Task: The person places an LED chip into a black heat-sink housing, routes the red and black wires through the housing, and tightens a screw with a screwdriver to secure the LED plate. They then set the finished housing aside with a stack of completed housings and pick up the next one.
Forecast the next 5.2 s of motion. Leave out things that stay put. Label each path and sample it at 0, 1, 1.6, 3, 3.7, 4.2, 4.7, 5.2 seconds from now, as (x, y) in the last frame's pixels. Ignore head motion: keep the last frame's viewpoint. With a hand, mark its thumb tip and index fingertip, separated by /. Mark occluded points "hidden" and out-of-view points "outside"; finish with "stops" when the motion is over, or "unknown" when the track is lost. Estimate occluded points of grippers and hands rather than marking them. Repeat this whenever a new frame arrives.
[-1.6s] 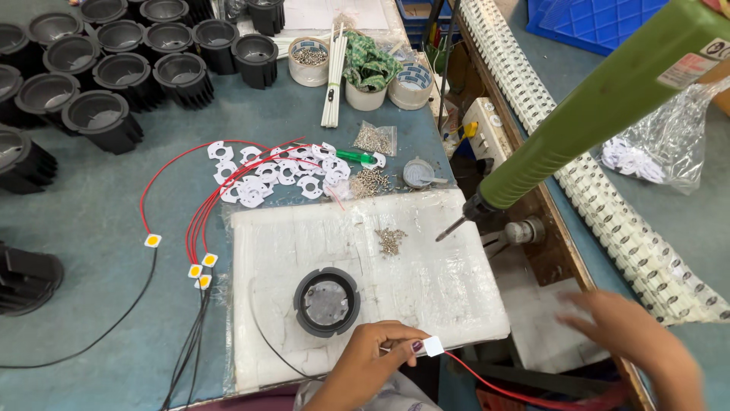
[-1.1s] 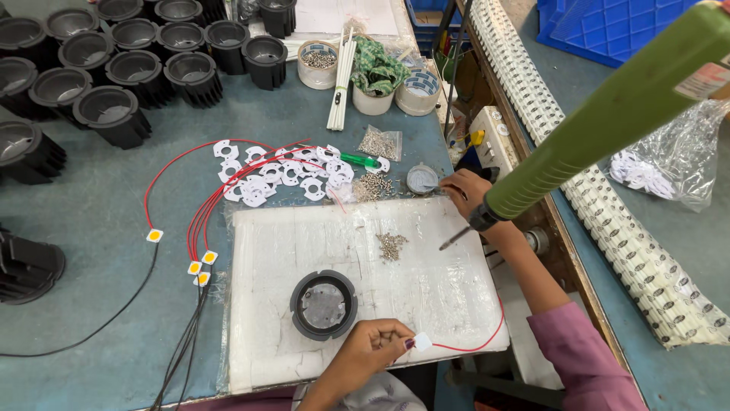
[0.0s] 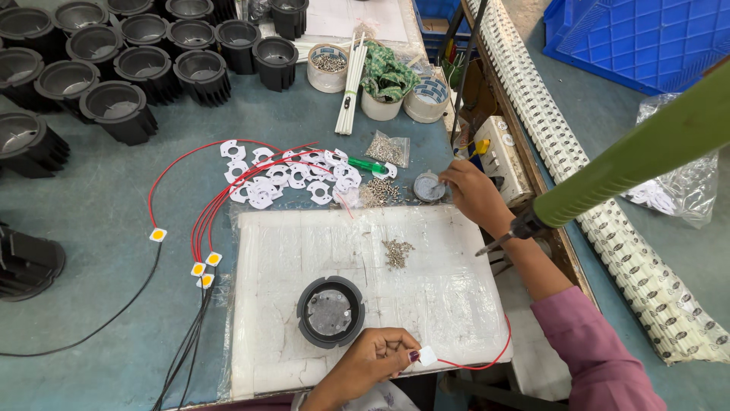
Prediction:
LED chip with red and black wires: (427, 356) (430, 353) (430, 351) (429, 337) (426, 333) (432, 321) (439, 313) (443, 307)
small paste applicator stick: (437, 185) (449, 192) (448, 195) (440, 343) (431, 348) (437, 262) (443, 185) (443, 191)
left hand: (413, 353)/(421, 357) (416, 350)/(422, 356) (417, 348)/(424, 354) (415, 345)/(422, 344) (415, 340)/(423, 339) (417, 327)/(429, 331) (426, 315)/(432, 317) (431, 308)/(437, 310)
right hand: (452, 183)/(440, 179) (459, 189)/(454, 184) (458, 194)/(456, 190) (453, 363)/(454, 348) (443, 369)/(439, 355) (523, 289)/(515, 281) (450, 167)/(450, 163) (449, 173)/(442, 167)

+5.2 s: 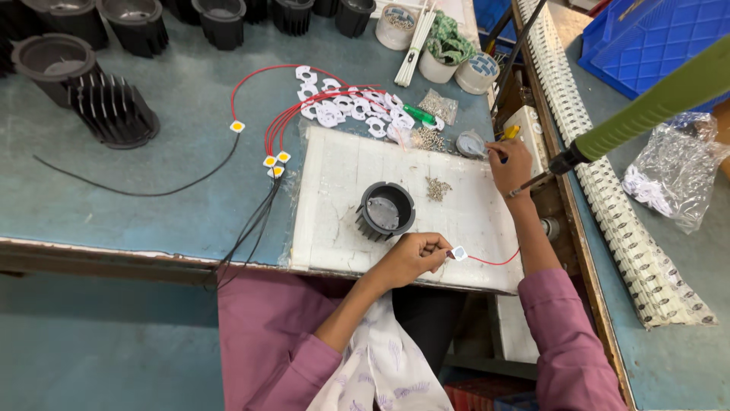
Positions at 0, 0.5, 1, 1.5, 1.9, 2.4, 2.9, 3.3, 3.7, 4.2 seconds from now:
LED chip with red and black wires: (459, 253) (452, 265) (424, 291) (392, 224) (383, 217) (380, 226) (381, 224) (365, 246) (366, 235) (366, 235)
black heat-sink housing: (386, 211) (386, 211) (386, 211) (386, 211) (386, 211) (386, 211) (386, 221) (370, 244) stops
white plastic LED holder plate: (375, 127) (375, 127) (375, 127) (375, 127) (375, 127) (375, 127) (375, 127) (375, 125) (369, 225) (369, 227)
left hand: (447, 254)/(450, 258) (435, 270)/(443, 272) (398, 311)/(411, 296) (364, 245)/(377, 227) (362, 224)/(360, 218) (377, 280)/(355, 247) (389, 255)/(364, 199) (375, 284)/(343, 224) (349, 301)/(338, 272) (359, 250)/(366, 229)
right hand: (484, 138)/(479, 132) (572, 216)/(574, 224) (445, 315)/(429, 296) (430, 260)/(394, 235) (424, 255)/(385, 229) (419, 248)/(382, 234) (376, 148)/(365, 124) (370, 146)/(365, 120) (378, 266)/(363, 228) (411, 231)/(407, 211)

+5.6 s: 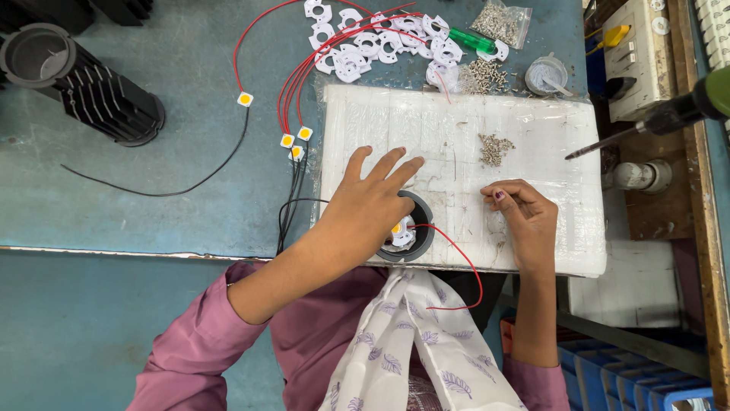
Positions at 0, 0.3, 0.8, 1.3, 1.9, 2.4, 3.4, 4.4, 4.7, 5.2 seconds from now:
LED chip with red and black wires: (396, 229) (396, 229) (396, 230) (398, 233) (406, 237) (409, 242) (405, 234) (408, 242) (410, 244) (414, 239)
black heat-sink housing: (404, 227) (404, 227) (403, 231) (404, 233) (417, 239) (418, 244) (411, 238) (421, 241) (424, 242) (428, 236)
white plastic LED holder plate: (401, 233) (401, 233) (399, 236) (400, 237) (409, 239) (411, 243) (407, 240) (412, 247) (414, 248) (419, 242)
left hand: (384, 225)/(390, 218) (384, 222)/(397, 217) (390, 225)/(406, 222) (393, 228)/(404, 220) (399, 236)/(412, 226) (399, 243)/(415, 233) (395, 238)/(409, 226) (418, 234)/(422, 233) (417, 236)/(421, 232) (427, 230)/(428, 223)
right hand: (495, 191)/(489, 189) (496, 193)/(488, 190) (499, 195)/(491, 194) (415, 281)/(433, 220) (422, 280)/(425, 208) (429, 285)/(423, 214) (491, 181)/(485, 168) (436, 247)/(432, 237) (438, 247)/(431, 236) (557, 182)/(551, 163)

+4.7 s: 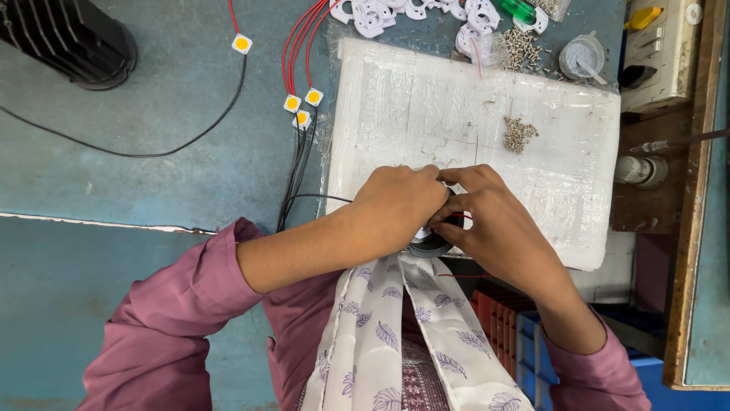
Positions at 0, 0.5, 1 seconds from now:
left hand: (418, 217)/(423, 212) (429, 212)/(431, 204) (430, 208)/(432, 200)
right hand: (440, 232)/(435, 219) (582, 183)/(582, 163) (528, 143)/(526, 130)

